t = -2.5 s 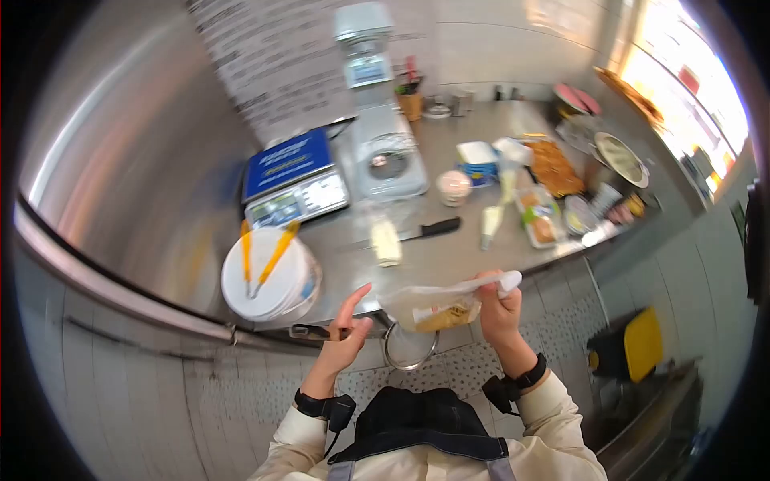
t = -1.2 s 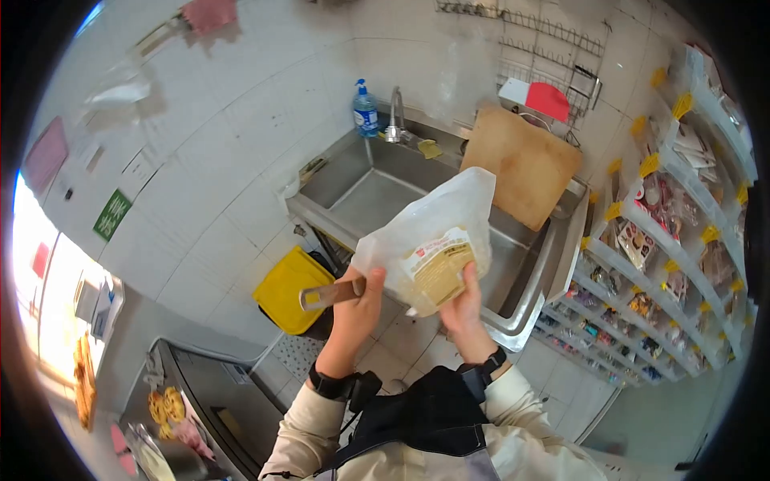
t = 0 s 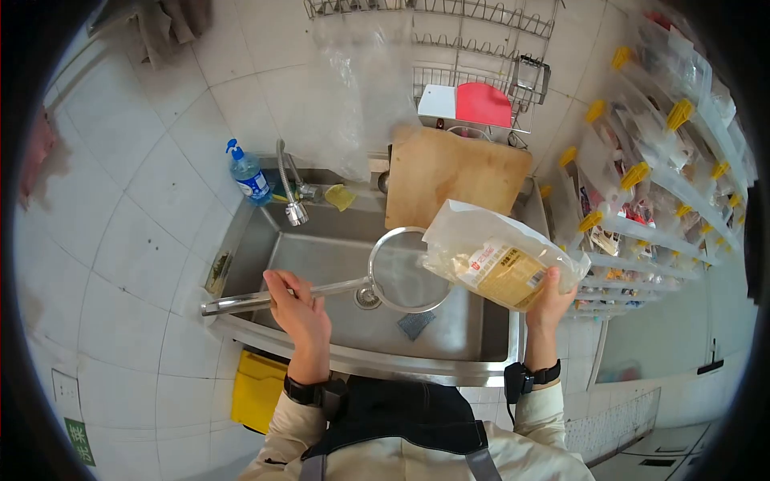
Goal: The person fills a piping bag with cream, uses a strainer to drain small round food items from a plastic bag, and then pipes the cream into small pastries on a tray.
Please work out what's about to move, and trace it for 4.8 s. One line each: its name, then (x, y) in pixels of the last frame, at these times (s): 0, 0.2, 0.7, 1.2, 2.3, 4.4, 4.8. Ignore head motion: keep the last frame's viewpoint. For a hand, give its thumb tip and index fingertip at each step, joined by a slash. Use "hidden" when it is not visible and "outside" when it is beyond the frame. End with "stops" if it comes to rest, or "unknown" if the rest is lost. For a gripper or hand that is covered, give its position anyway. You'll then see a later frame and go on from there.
metal mesh strainer: (403, 272) (398, 268) (395, 258) (395, 256) (400, 259) stops
left hand: (265, 273)/(292, 288) (259, 262)/(285, 280) (262, 250)/(286, 265) (261, 248)/(284, 265) (264, 249)/(288, 266) stops
right hand: (550, 267)/(563, 259) (550, 271)/(560, 262) (554, 266)/(565, 256) (559, 266)/(568, 252) (565, 269)/(573, 255) (567, 271)/(577, 256) (571, 269)/(574, 255)

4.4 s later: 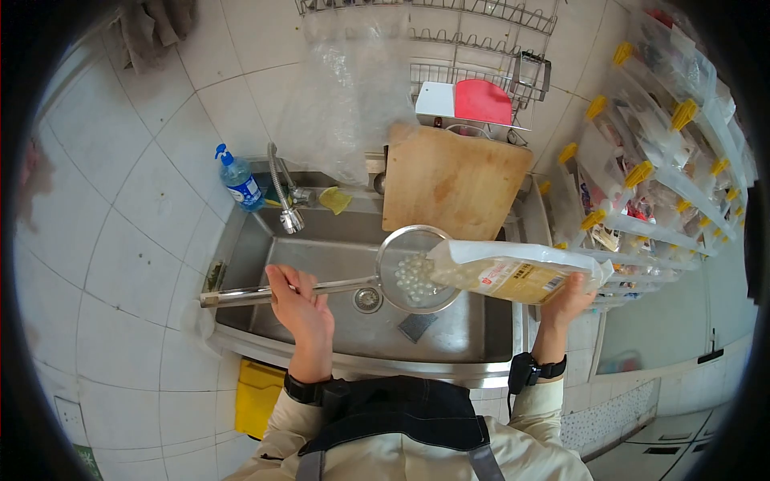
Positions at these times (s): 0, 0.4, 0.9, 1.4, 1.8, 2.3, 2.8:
metal mesh strainer: (410, 271) (410, 271) (415, 273) (388, 271) (406, 266) (419, 270) (410, 274)
yellow-labeled pouch of white pearls: (514, 272) (514, 267) (508, 255) (519, 283) (543, 341) (447, 406) (423, 401)
left hand: (267, 267)/(293, 283) (265, 268)/(291, 285) (269, 270)/(293, 287) (276, 280)/(297, 297) (297, 267)/(311, 281) (310, 252)/(319, 272) (306, 260)/(317, 278)
right hand: (576, 275)/(584, 258) (581, 273)/(582, 258) (551, 271)/(528, 250) (540, 289)/(519, 271) (550, 338)/(536, 322) (460, 379)/(444, 379) (439, 421)/(426, 403)

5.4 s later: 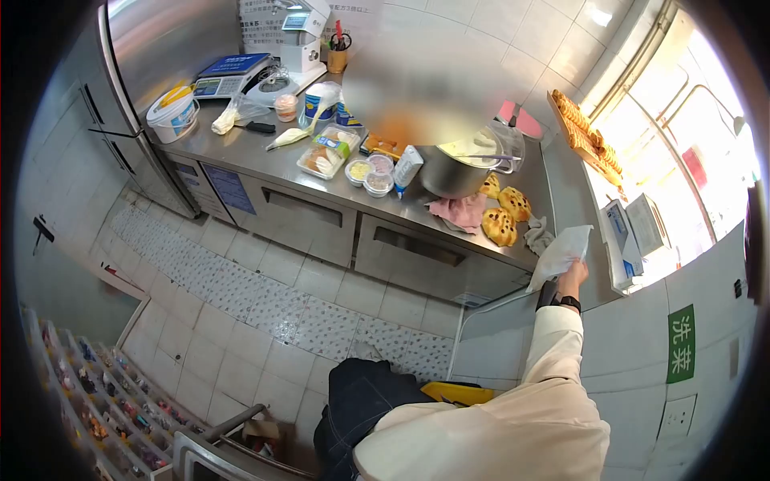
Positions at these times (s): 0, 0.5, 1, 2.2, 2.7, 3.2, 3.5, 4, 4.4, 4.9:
clear piping bag with white cream: (231, 114) (231, 114) (231, 114) (231, 114) (198, 120) (153, 132) (131, 288) outside outside outside

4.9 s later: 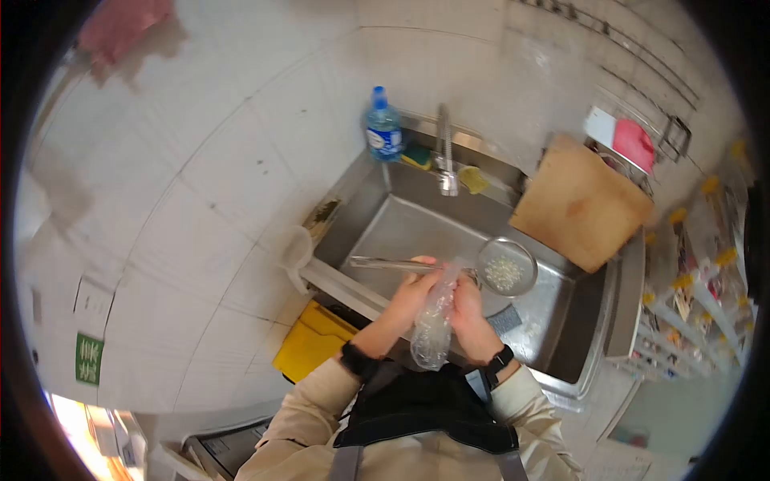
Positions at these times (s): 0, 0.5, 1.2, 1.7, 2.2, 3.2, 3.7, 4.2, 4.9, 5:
metal mesh strainer: (503, 268) (526, 273) (532, 244) (515, 222) (508, 209) (608, 328) (609, 317) stops
clear piping bag with white cream: (433, 321) (434, 317) (449, 253) (477, 250) (486, 237) (470, 249) (502, 260) (491, 270) (522, 281) (541, 293)
left hand: (431, 266)/(430, 266) (421, 303)/(422, 302) (429, 239)/(433, 234) (465, 211)/(472, 211) (463, 203)/(469, 199) (454, 220)/(462, 216) (479, 236)/(486, 232) (471, 246)/(478, 241) (508, 253)/(518, 249) (531, 261)/(539, 261)
right hand: (459, 266)/(443, 264) (486, 273)/(476, 275) (533, 293)/(528, 309) (516, 279)/(511, 304) (524, 284)/(532, 296) (580, 349)/(570, 353) (600, 352)/(594, 361) (596, 346)/(602, 351) (592, 334)/(593, 331) (586, 327)/(581, 321)

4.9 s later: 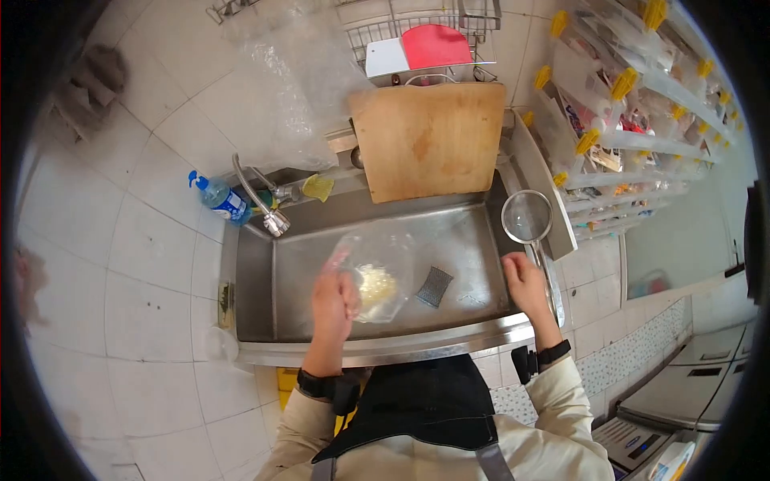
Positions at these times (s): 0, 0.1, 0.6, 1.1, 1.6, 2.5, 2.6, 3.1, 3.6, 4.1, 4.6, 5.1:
clear piping bag with white cream: (371, 279) (393, 281) (501, 348) (591, 462) (630, 475) outside outside outside hidden outside outside outside
left hand: (334, 266)/(349, 251) (356, 262)/(373, 249) (473, 302)/(488, 280) (534, 475)/(559, 457) outside outside outside outside unknown
right hand: (506, 264)/(508, 258) (484, 270)/(478, 265) (564, 353)/(556, 346) outside outside outside outside unknown

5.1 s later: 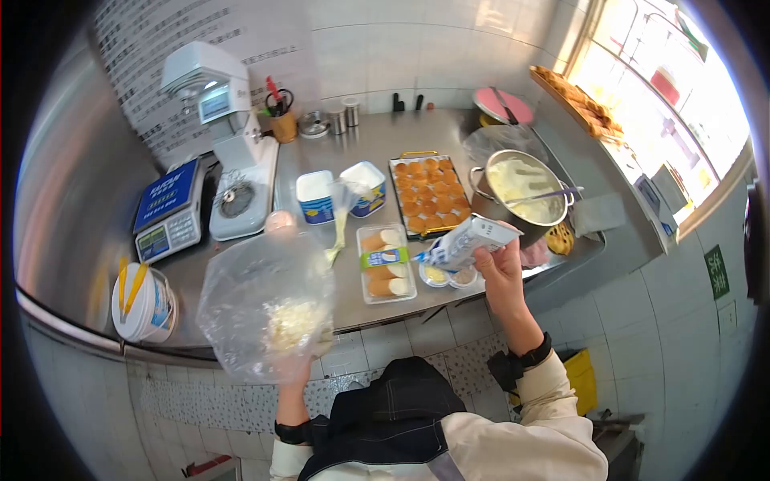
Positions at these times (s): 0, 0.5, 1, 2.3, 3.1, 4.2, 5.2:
clear piping bag with white cream: (272, 310) (263, 297) (256, 305) (233, 338) (212, 258) (179, 239) (182, 234)
white and blue squeeze pouch: (467, 244) (494, 251) (486, 243) stops
left hand: (316, 339)/(295, 325) (302, 322)/(286, 308) (300, 331)/(289, 324) (224, 318)/(238, 303) (193, 249)/(202, 231) (157, 227)/(172, 205) (163, 217)/(178, 196)
right hand: (476, 250)/(489, 228) (492, 254)/(505, 249) (496, 247)/(514, 244) (204, 376)/(193, 368) (219, 273)/(219, 256) (180, 257)/(182, 233) (184, 254)/(185, 235)

